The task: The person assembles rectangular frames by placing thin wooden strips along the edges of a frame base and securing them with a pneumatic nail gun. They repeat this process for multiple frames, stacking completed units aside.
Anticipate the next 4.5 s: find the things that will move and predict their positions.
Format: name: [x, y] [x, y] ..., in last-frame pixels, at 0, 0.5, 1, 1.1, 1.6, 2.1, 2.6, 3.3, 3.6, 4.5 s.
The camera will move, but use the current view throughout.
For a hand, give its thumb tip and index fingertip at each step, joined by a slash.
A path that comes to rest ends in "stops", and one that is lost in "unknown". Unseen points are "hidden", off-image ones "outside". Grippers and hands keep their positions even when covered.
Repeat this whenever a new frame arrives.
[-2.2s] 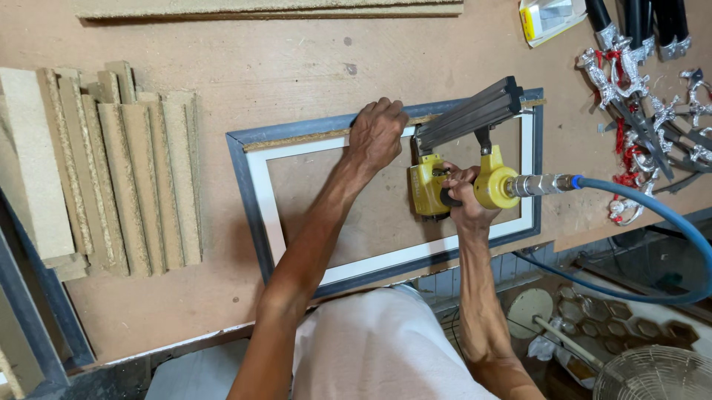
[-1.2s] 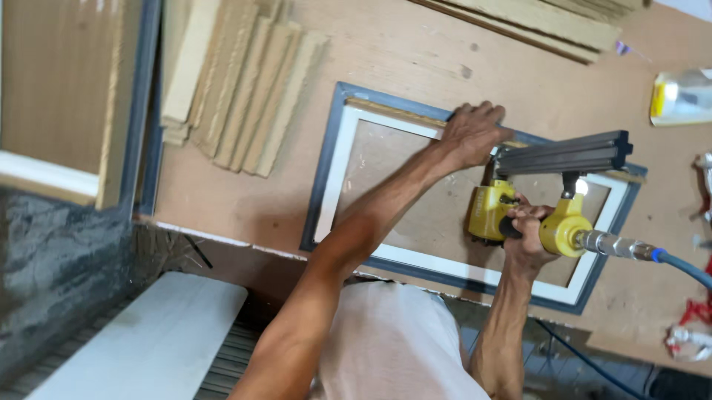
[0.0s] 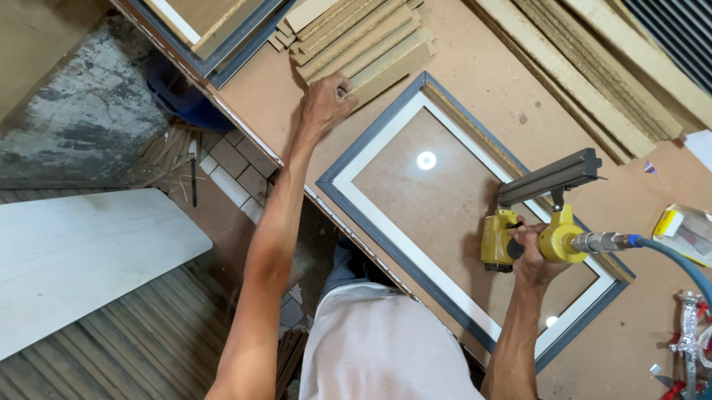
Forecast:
yellow pneumatic nail gun: [536, 222] [532, 223] [535, 223] [537, 222] [522, 195] [475, 116] [476, 114] [440, 154] [431, 152] [454, 181]
grey picture frame with glass: [469, 217] [469, 217] [469, 217] [469, 217] [469, 217] [469, 217] [469, 217] [469, 217] [469, 217] [455, 206]
short wooden strip: [384, 72] [381, 125] [388, 130] [387, 129] [396, 125] [396, 120] [398, 122] [392, 128] stops
left hand: [354, 94]/[353, 84] [370, 150]/[368, 141] [375, 150]/[376, 135] [373, 148]/[376, 139] [380, 148]/[383, 133] [383, 142]/[385, 130] [385, 144]/[386, 128] [369, 159]/[370, 141] [363, 155]/[367, 144] [364, 159]/[365, 151]
right hand: [530, 231]/[545, 220] [527, 230]/[541, 226] [531, 234]/[540, 230] [533, 236]/[539, 231] [516, 214]/[523, 211] [480, 139]/[483, 139] [483, 136]/[486, 134] [444, 178]/[449, 177] [437, 177]/[439, 171] [459, 195]/[460, 202]

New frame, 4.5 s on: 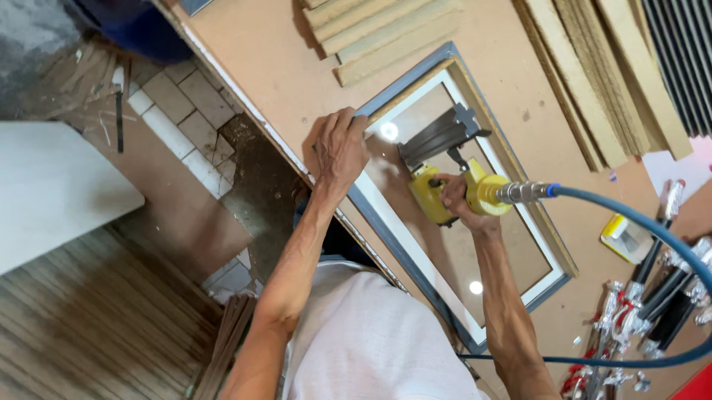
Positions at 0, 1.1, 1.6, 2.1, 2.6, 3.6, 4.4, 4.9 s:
yellow pneumatic nail gun: [451, 172] [516, 388] [520, 395] [525, 397] outside outside outside outside
grey picture frame with glass: [447, 198] hidden [537, 265] [475, 240] stops
long wooden strip: [514, 167] hidden [480, 323] [424, 289] stops
short wooden strip: [395, 106] hidden [601, 358] [520, 330] stops
long wooden strip: hidden [534, 61] [534, 61] [534, 61] [522, 120] [521, 125] [505, 120] [517, 142]
right hand: [454, 187]/[454, 194] [505, 391]/[505, 399] [510, 399]/outside outside outside outside outside outside

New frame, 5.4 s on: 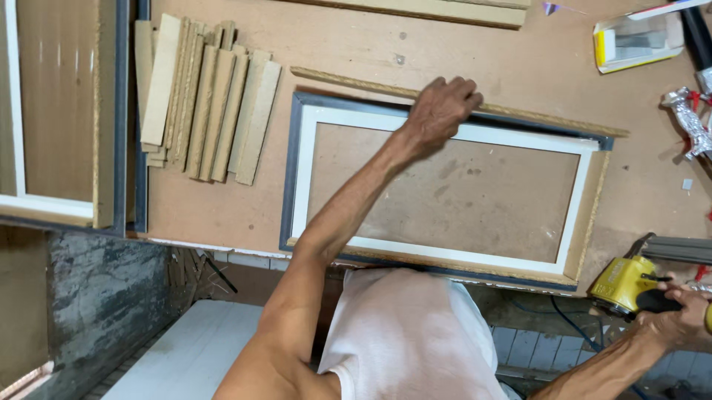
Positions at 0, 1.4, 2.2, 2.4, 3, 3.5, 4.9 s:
yellow pneumatic nail gun: [656, 283] [681, 294] [680, 290] [678, 294] [632, 235] [598, 201] [527, 184]
long wooden strip: [458, 102] [441, 131] [436, 135] [435, 133] [432, 135] [430, 138] [435, 129]
left hand: [460, 99]/[471, 101] [446, 132]/[461, 126] [501, 144]/[512, 138] [501, 140]/[514, 135] [502, 142]/[516, 137] [504, 147]/[518, 142] [438, 130]/[451, 126]
right hand: [688, 285]/[694, 291] [679, 299]/[711, 299] [675, 295]/[690, 298] [673, 302]/[686, 307] [620, 254]/[636, 254] [592, 212]/[600, 213] [517, 201]/[523, 200]

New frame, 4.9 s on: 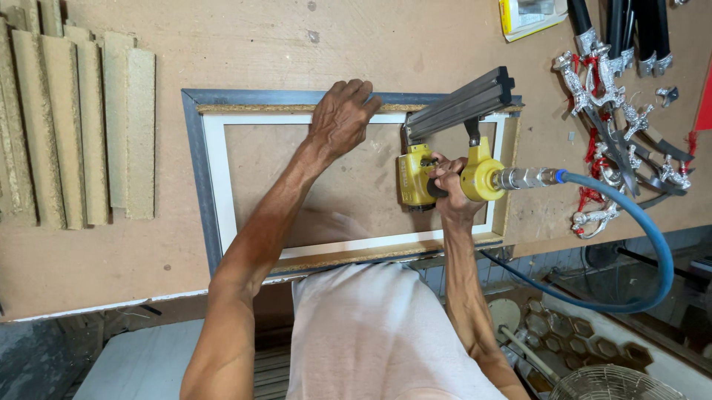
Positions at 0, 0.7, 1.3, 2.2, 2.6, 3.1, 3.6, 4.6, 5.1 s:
yellow pneumatic nail gun: [453, 156] [432, 172] [344, 160] [374, 180] [435, 178] [445, 136] [437, 138] [437, 134] [439, 130]
long wooden strip: [356, 108] [362, 105] [364, 108] [365, 107] [368, 100] [365, 89] stops
short wooden strip: [140, 133] [140, 133] [140, 133] [140, 133] [140, 133] [140, 133] [99, 106] [176, 149] [202, 159]
left hand: [359, 109]/[372, 103] [351, 106]/[361, 100] [281, 109]/[292, 106] [276, 107]/[289, 101] [290, 98]/[303, 95] [191, 113]/[166, 98] [121, 142]/[107, 137] [183, 175]/[172, 165] [215, 177]/[208, 168]
right hand: [446, 173]/[452, 172] [426, 192]/[431, 193] [344, 179]/[347, 171] [373, 198]/[379, 193] [436, 190]/[443, 186] [446, 147]/[455, 139] [437, 155]/[444, 145] [437, 150]/[445, 140] [442, 147]/[447, 140]

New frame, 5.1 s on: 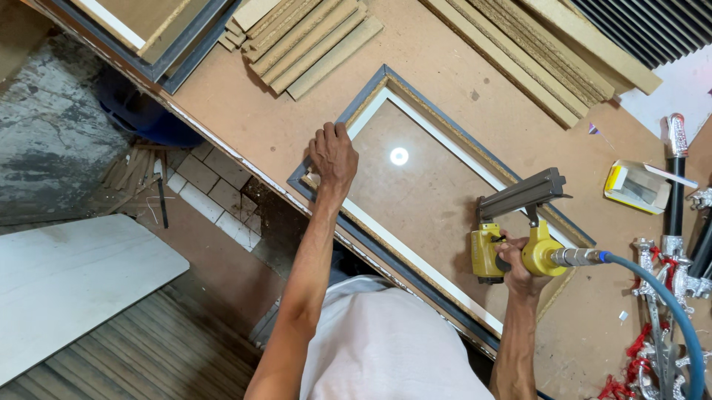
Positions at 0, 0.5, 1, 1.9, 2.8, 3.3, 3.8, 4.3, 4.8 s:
yellow pneumatic nail gun: [516, 231] [474, 179] [412, 103] [407, 116] [375, 148] [438, 197] [601, 397] [613, 357] [613, 349]
grey picture frame with glass: [436, 206] [436, 206] [436, 206] [436, 206] [436, 206] [427, 195] [443, 214] [441, 217] [434, 229]
long wooden strip: [400, 258] [400, 258] [400, 258] [400, 258] [400, 258] [400, 254] [416, 274] [408, 271] [406, 300]
short wooden strip: [553, 291] [553, 291] [553, 291] [553, 291] [553, 291] [548, 278] [563, 306] stops
short wooden strip: [350, 124] [353, 122] [345, 121] [350, 124] [344, 138] [348, 125] [354, 127] [344, 128] [346, 161]
left hand: [340, 146]/[342, 136] [341, 142]/[345, 138] [347, 144]/[348, 133] [350, 147]/[351, 131] [337, 167]/[339, 153] [339, 166]/[333, 149] [325, 156]/[321, 139] [327, 143]/[315, 122] [350, 186]/[352, 170]
right hand: [510, 248]/[519, 242] [485, 203]/[489, 194] [432, 132]/[435, 131] [432, 145]/[435, 146] [402, 172]/[408, 169] [455, 224]/[461, 223] outside [589, 367]/[576, 349] [474, 346]/[459, 310]

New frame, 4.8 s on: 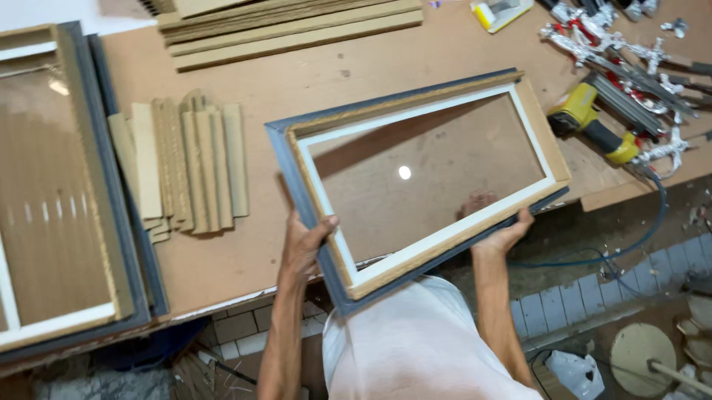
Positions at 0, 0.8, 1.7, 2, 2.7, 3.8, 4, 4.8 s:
grey picture frame with glass: [417, 180] [147, 176] [65, 186] [28, 199] outside stops
long wooden strip: [456, 241] [222, 163] [102, 166] [54, 181] [71, 178] stops
short wooden strip: [543, 131] outside outside outside outside stops
long wooden strip: [406, 103] outside outside outside outside outside outside hidden
short wooden strip: [317, 211] [150, 344] [62, 328] [51, 332] [27, 338] stops
grey picture frame with glass: hidden hidden hidden hidden hidden outside [374, 5] [380, 161]
left hand: [337, 221]/[324, 209] [162, 333]/[122, 334] [75, 315]/[40, 337] [66, 320]/[37, 339] [157, 297]/[111, 331] [293, 95]/[281, 81] [183, 56]/[195, 32] [262, 213]/[248, 209]
right hand: [526, 213]/[490, 203] [226, 77]/[221, 80] [95, 91]/[132, 105] [155, 127]/[167, 136] outside outside [516, 140]/[518, 89] [560, 151]/[570, 118]

